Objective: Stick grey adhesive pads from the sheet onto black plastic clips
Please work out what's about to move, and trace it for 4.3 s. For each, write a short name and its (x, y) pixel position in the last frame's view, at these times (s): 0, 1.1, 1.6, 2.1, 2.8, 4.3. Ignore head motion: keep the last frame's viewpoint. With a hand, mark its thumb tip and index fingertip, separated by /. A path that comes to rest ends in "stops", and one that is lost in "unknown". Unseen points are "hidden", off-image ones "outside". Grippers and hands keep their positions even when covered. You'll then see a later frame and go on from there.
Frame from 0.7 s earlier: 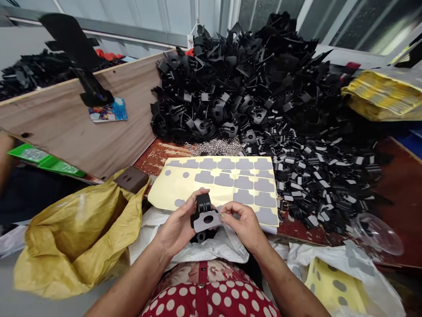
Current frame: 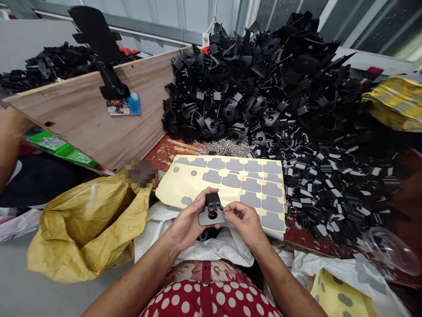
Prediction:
yellow backing sheet with grey pads: (221, 191) (221, 191) (212, 190) stops
black plastic clip: (212, 209) (203, 211) (207, 233) stops
black plastic clip: hidden hidden hidden (243, 140) (215, 174) (225, 190)
grey adhesive pad with hole: (212, 217) (207, 226) (207, 235) stops
grey adhesive pad with hole: (231, 181) (231, 181) (231, 181) (231, 181) (233, 182) (225, 198)
left hand: (206, 196)/(217, 190) (219, 216)/(211, 195) unknown
right hand: (225, 213)/(225, 215) (222, 216)/(226, 204) (243, 185)/(237, 188) (245, 149)/(240, 142) (242, 196)/(236, 190) (238, 193)/(239, 193)

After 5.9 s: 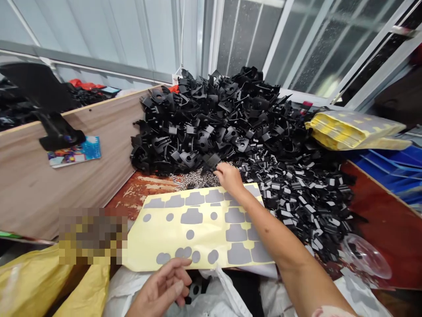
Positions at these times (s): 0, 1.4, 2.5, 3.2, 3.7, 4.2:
black plastic clip: (212, 163) (169, 219) (193, 238) (191, 240) (188, 247) hidden
grey adhesive pad with hole: (192, 217) (192, 217) (195, 247) (193, 248) (194, 262) hidden
right hand: (216, 172)/(216, 177) (209, 225)/(199, 221) (209, 236)/(209, 234) (207, 238)/(206, 238) (205, 253)/(208, 232) (250, 174)/(245, 166)

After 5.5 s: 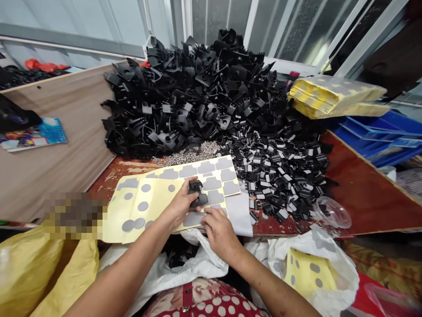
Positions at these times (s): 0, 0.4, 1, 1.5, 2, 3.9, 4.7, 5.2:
yellow backing sheet with grey pads: (165, 203) (166, 201) (166, 201) (166, 201) (166, 201) (155, 215) (149, 223) (147, 223)
black plastic clip: (197, 193) (196, 191) (196, 203) (194, 205) (194, 212) hidden hidden hidden
grey adhesive pad with hole: hidden (204, 220) (199, 213) (196, 215) (200, 221) hidden hidden hidden
grey adhesive pad with hole: hidden hidden hidden hidden hidden (192, 203) (193, 207) (195, 213)
left hand: (200, 193)/(196, 179) (202, 192)/(196, 181) (190, 193)/(198, 190) (190, 198)/(197, 192) (199, 211)/(193, 199) (179, 229)/(186, 222) (182, 193)/(177, 180) (183, 192)/(176, 181)
right hand: (209, 225)/(202, 226) (216, 222)/(214, 216) (210, 206)/(210, 203) (209, 208)/(207, 208) (208, 217)/(211, 208) (195, 149)/(192, 141) (209, 211)/(200, 212) (210, 214)/(209, 211)

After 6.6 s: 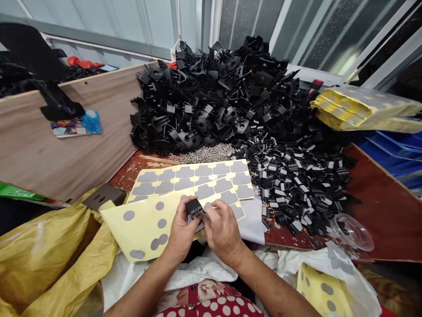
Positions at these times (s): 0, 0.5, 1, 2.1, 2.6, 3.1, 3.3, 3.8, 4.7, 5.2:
black plastic clip: (195, 211) (195, 253) hidden hidden hidden hidden hidden hidden hidden hidden
black plastic clip: hidden hidden hidden (212, 190) (214, 194) (219, 206) (220, 205) (216, 209) (213, 218) (198, 248)
grey adhesive pad with hole: hidden hidden (229, 211) (223, 211) (236, 215) (223, 212) (222, 212) (221, 220) (216, 227) (198, 250)
left hand: (202, 211)/(195, 200) (186, 248)/(205, 236) unknown
right hand: (211, 218)/(205, 207) (214, 213)/(210, 209) (189, 142)/(176, 138) (235, 207)/(230, 208) (253, 217)/(249, 209) (240, 206)/(238, 203) (238, 206)/(236, 204) (235, 212)/(232, 207) (231, 218)/(230, 209) (217, 220)/(210, 215)

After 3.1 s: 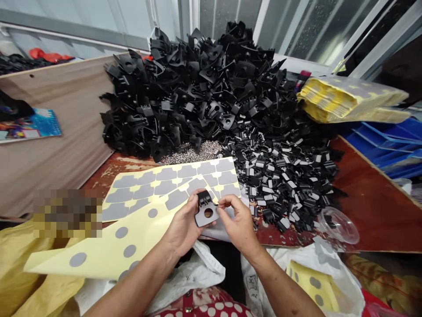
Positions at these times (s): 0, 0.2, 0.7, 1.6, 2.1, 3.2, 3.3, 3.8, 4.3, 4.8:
yellow backing sheet with grey pads: (138, 235) (138, 235) (138, 235) (138, 235) (139, 231) (149, 194) (139, 199) (138, 202) (139, 207) (135, 205)
black plastic clip: (206, 207) (206, 207) (203, 211) (199, 220) (184, 253) stops
black plastic clip: hidden hidden hidden hidden hidden hidden hidden (192, 139) (166, 181) (209, 183)
grey adhesive pad with hole: (207, 215) (207, 215) (206, 223) (202, 230) (184, 256) stops
left hand: (200, 195)/(205, 192) (198, 196)/(203, 192) (209, 212)/(198, 199) (204, 220)/(199, 205) (168, 261)/(184, 248) unknown
right hand: (222, 209)/(219, 206) (220, 209)/(218, 207) (217, 215)/(213, 211) (212, 222)/(212, 213) (200, 225)/(192, 220) (189, 219)/(185, 206) (195, 201)/(190, 196) (196, 147)/(194, 148) (201, 199)/(191, 195) (211, 212)/(206, 211)

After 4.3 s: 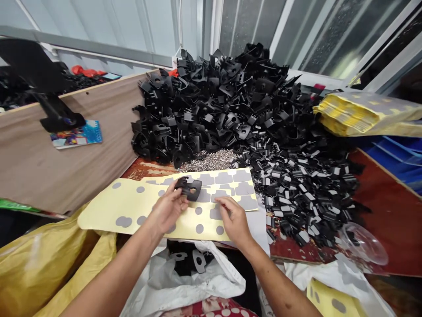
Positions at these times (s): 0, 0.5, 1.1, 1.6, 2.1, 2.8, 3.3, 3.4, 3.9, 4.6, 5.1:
black plastic clip: (189, 188) (229, 191) (227, 194) (219, 208) (218, 208) (214, 212) (210, 216) (211, 216) (213, 218) (209, 219) (204, 220)
grey adhesive pad: (217, 213) (219, 214) (231, 222) (219, 218) (218, 220) (217, 222) (213, 227) (214, 227) (216, 226) (212, 228) (208, 227)
left hand: (186, 191)/(185, 180) (236, 195)/(230, 182) (231, 188)/(230, 183) (213, 193)/(222, 194) (225, 213)/(220, 196) (220, 211)/(213, 200) (219, 214)/(210, 202) (219, 215)/(211, 203) (217, 223)/(211, 202) (221, 219)/(209, 207) (215, 219)/(204, 207)
right hand: (222, 207)/(213, 202) (229, 221)/(225, 219) (244, 219)/(246, 214) (233, 213)/(233, 212) (231, 216)/(230, 216) (228, 218)/(224, 215) (226, 224)/(219, 227) (227, 224)/(220, 226) (229, 216)/(226, 219) (225, 218)/(222, 221) (246, 211)/(240, 201)

